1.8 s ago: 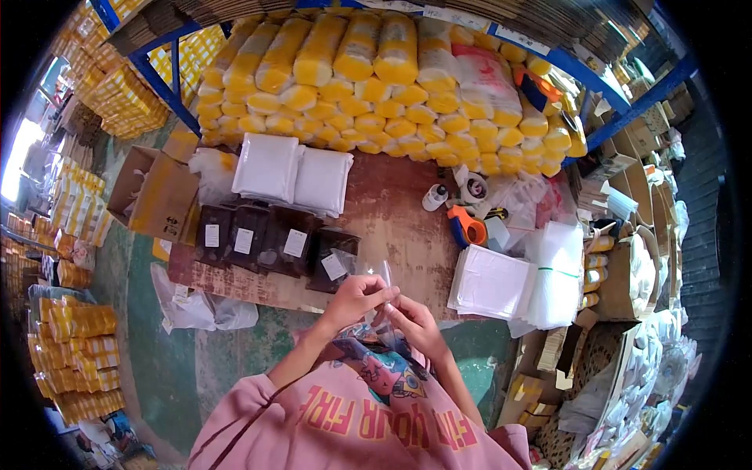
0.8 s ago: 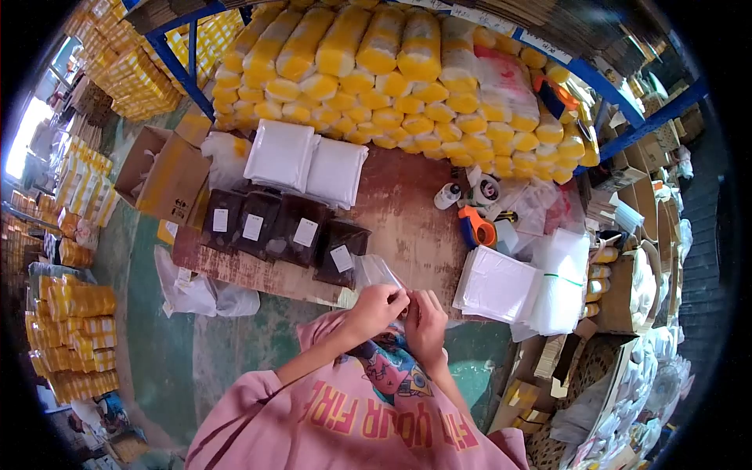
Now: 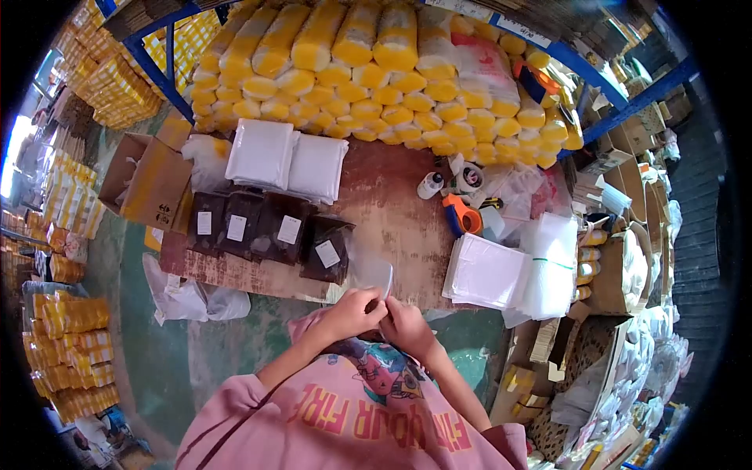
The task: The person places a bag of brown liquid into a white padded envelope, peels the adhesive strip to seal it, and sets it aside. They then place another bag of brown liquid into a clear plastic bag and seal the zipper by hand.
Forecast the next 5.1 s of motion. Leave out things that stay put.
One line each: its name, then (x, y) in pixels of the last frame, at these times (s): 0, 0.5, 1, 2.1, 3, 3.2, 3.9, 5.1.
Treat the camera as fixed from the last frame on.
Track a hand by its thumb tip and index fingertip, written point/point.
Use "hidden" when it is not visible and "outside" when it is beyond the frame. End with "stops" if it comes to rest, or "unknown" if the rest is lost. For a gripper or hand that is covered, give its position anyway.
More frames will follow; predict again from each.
clear plastic zipper bag: (372, 275) (370, 276) (380, 292) (382, 256) (368, 286) (457, 199) (409, 249) (407, 221)
labelled bag of brown liquid: (328, 249) (328, 249) (328, 249) (328, 249) (328, 249) (327, 247) (325, 244) (358, 267)
left hand: (384, 303)/(378, 304) (378, 309)/(373, 314) (361, 300)/(351, 299) (375, 271)/(371, 262) (335, 273)/(339, 269) (382, 208)/(399, 188) (319, 268)/(307, 260) (343, 292)/(348, 270)
right hand: (380, 313)/(385, 308) (375, 317)/(382, 315) (407, 300)/(413, 304) (402, 282)/(404, 288) (398, 293)/(394, 287) (490, 243)/(494, 216) (416, 252)/(418, 249) (401, 263)/(398, 240)

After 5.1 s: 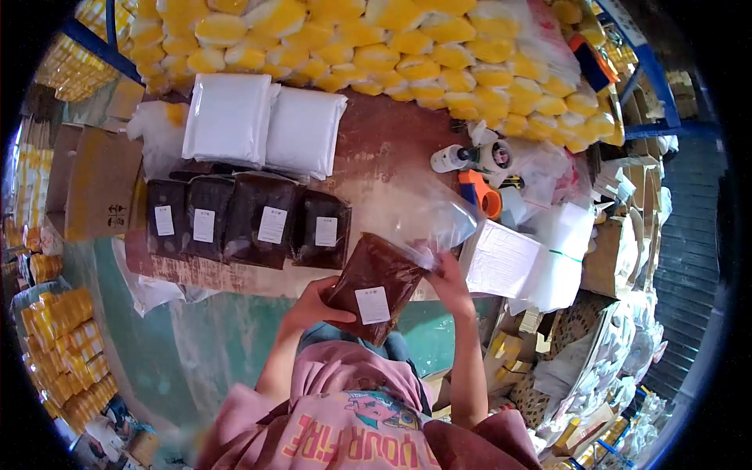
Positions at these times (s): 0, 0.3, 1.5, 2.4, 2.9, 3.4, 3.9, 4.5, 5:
clear plastic zipper bag: (432, 220) (462, 244) (498, 325) (491, 289) (493, 303) (467, 334) (429, 323) (417, 316) (406, 312)
labelled bag of brown liquid: (372, 289) (413, 328) (476, 377) (485, 357) (493, 357) (477, 348) (439, 323) (426, 316) (414, 309)
left hand: (353, 320)/(356, 285) (382, 355)/(390, 316) (436, 388)/(438, 344) (447, 360)/(452, 321) (465, 368)/(466, 335) (451, 373)/(447, 343) (418, 339)/(416, 345) (415, 338)/(410, 342) (394, 332)/(395, 320)
right hand: (423, 275)/(420, 245) (461, 298)/(453, 279) (490, 367)/(487, 344) (482, 368)/(480, 343) (490, 355)/(489, 322) (471, 363)/(466, 342) (438, 332)/(432, 332) (430, 339)/(420, 330) (431, 334)/(429, 307)

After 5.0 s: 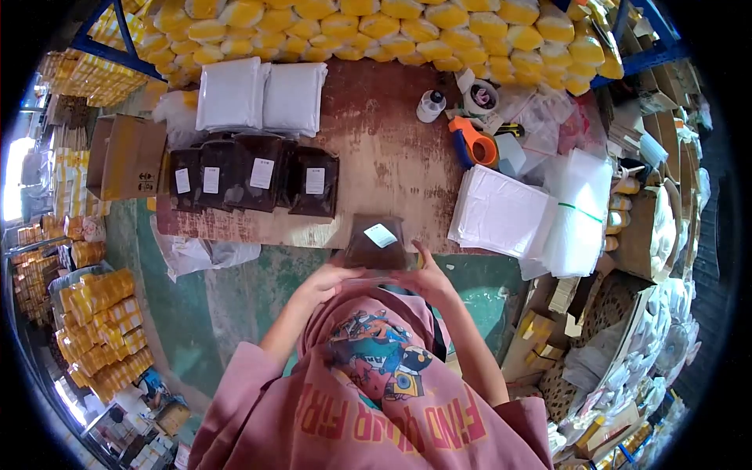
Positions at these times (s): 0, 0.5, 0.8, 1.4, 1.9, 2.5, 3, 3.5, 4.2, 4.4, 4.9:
clear plastic zipper bag: (376, 249) (387, 225) (393, 204) (374, 223) (380, 232) (377, 230) (375, 230) (372, 229) (375, 238) (377, 240) (379, 231)
labelled bag of brown liquid: (376, 242) (387, 226) (393, 206) (377, 220) (379, 227) (378, 225) (376, 226) (373, 225) (372, 238) (374, 240) (379, 224)
left hand: (361, 268)/(367, 258) (363, 237)/(368, 218) (362, 200)/(360, 192) (359, 230)/(363, 221) (356, 234)/(362, 230) (349, 225)/(350, 230) (348, 223)/(350, 230) (347, 223)/(352, 232) (398, 236)/(392, 232) (401, 240)/(395, 233) (366, 234)/(361, 231)
right hand: (398, 273)/(404, 248) (415, 232)/(408, 230) (427, 203)/(419, 204) (416, 232)/(407, 232) (415, 239)/(410, 237) (415, 238)/(412, 240) (413, 242)/(410, 243) (405, 243)/(405, 242) stops

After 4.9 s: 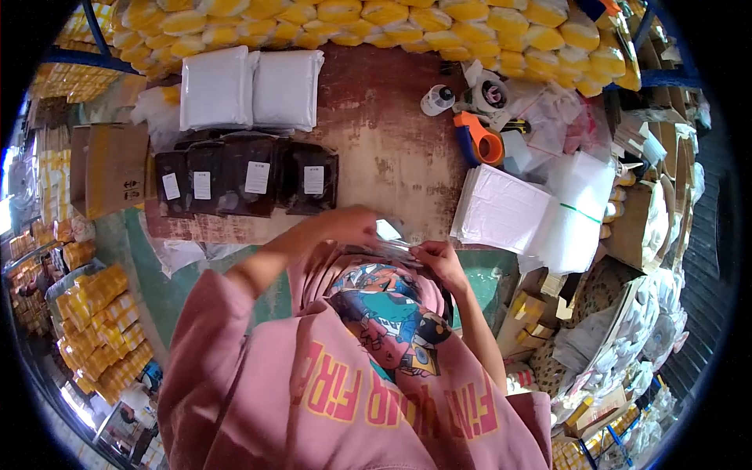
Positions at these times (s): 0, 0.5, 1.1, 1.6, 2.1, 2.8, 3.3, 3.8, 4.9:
clear plastic zipper bag: (385, 240) (371, 233) (374, 234) (377, 233) (377, 235) (374, 234) (373, 233) (376, 233) (384, 202)
labelled bag of brown liquid: (385, 233) (374, 227) (376, 228) (378, 229) (377, 229) (375, 228) (374, 227) (377, 228) (384, 204)
left hand: (373, 245)/(367, 240) (335, 232)/(333, 233) (355, 247)/(355, 237) (365, 249)/(362, 243) (376, 256)/(372, 250) (353, 249)/(348, 243) (341, 246)/(339, 241) (350, 251)/(347, 238) (366, 243)/(364, 206)
right hand: (416, 251)/(412, 255) (408, 249)/(408, 256) (408, 249)/(407, 256) (407, 253)/(405, 258) (406, 256)/(404, 260) (408, 255)/(406, 261) (408, 254)/(405, 260) (408, 248)/(405, 254) (385, 248)/(397, 216)

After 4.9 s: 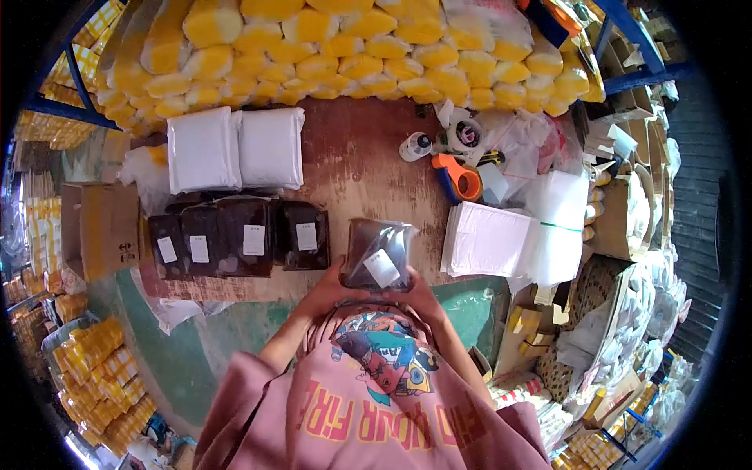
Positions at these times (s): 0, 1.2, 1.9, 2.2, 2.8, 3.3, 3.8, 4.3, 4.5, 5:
clear plastic zipper bag: (378, 254) (533, 292) (550, 291) (538, 292) (497, 303) (507, 327) (434, 309) (345, 308) (343, 314) (356, 310)
labelled bag of brown liquid: (378, 256) (535, 293) (551, 292) (538, 292) (497, 306) (502, 334) (433, 320) (347, 321) (345, 322) (362, 320)
white padded envelope: (489, 240) (500, 239) (493, 282) (478, 302) (404, 330) (423, 357) (428, 375) (396, 375) (404, 398) (412, 369)
left hand: (367, 294)/(360, 259) (514, 249)/(529, 246) (505, 288)/(504, 285) (503, 312)/(506, 306) (429, 331)/(430, 306) (435, 341)/(447, 300) (419, 376)/(425, 309) (365, 379)/(348, 314) (308, 371)/(310, 303) (281, 343)/(285, 280)
right hand: (384, 297)/(391, 265) (521, 306)/(525, 302) (536, 315)/(541, 303) (517, 320)/(528, 305) (469, 354)/(492, 324) (480, 389)/(514, 342) (478, 407)/(528, 358) (422, 398)/(441, 360) (425, 406)/(440, 368) (451, 370)/(447, 351)

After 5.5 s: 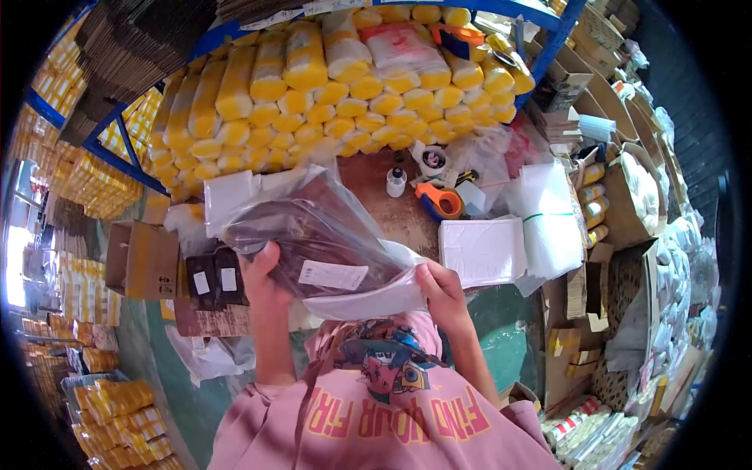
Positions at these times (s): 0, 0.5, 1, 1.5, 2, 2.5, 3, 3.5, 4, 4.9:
clear plastic zipper bag: (314, 235) (338, 265) (335, 287) (341, 286) (332, 294) (307, 283) (294, 275) (322, 222) (348, 256) (344, 288)
labelled bag of brown liquid: (317, 247) (339, 274) (336, 295) (342, 292) (332, 296) (309, 288) (297, 280) (326, 238) (339, 263) hidden
white padded envelope: (370, 300) (361, 322) (363, 319) (369, 309) (375, 298) (383, 285) (373, 279) (334, 297) (352, 314) (345, 286)
left hand: (262, 245)/(269, 211) (327, 290)/(322, 239) (355, 332)/(342, 299) (337, 329)/(328, 286) (301, 347)/(308, 320) (311, 323)/(316, 282) (308, 289)/(284, 231) (307, 245)/(298, 206) (334, 271)/(338, 236) (321, 288)/(326, 260)
right hand: (415, 270)/(403, 276) (380, 326)/(381, 287) (377, 327)/(372, 286) (378, 327)/(368, 282) (379, 328)/(362, 281) (368, 327)/(348, 285) (360, 317)/(334, 264) (373, 296)/(370, 244) (387, 303)/(383, 246) (389, 278)/(384, 268)

